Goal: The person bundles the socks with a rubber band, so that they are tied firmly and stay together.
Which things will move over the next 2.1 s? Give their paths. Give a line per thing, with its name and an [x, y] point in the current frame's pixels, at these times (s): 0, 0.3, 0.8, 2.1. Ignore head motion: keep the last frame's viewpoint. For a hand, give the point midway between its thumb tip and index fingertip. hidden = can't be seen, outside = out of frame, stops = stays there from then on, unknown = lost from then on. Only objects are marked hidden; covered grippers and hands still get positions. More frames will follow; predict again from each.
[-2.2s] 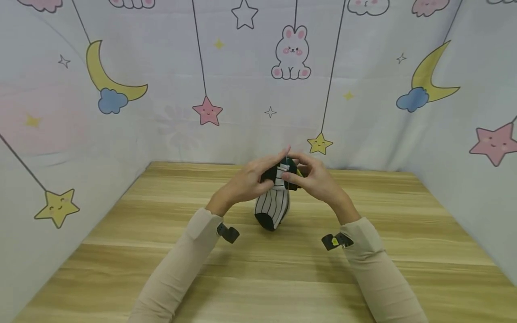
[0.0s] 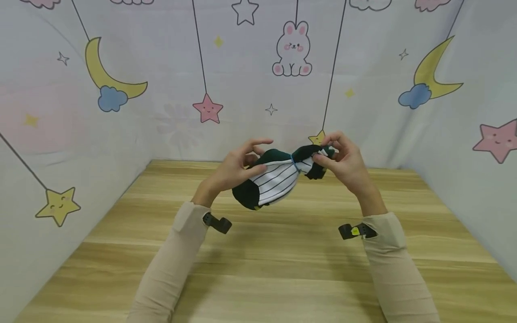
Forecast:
bundle of striped and dark green socks tied with a rubber band: [280, 175] [278, 174] [274, 176] [278, 201]
left hand: [264, 156] [261, 154] [259, 155] [269, 186]
right hand: [313, 153] [311, 157] [308, 165] [305, 192]

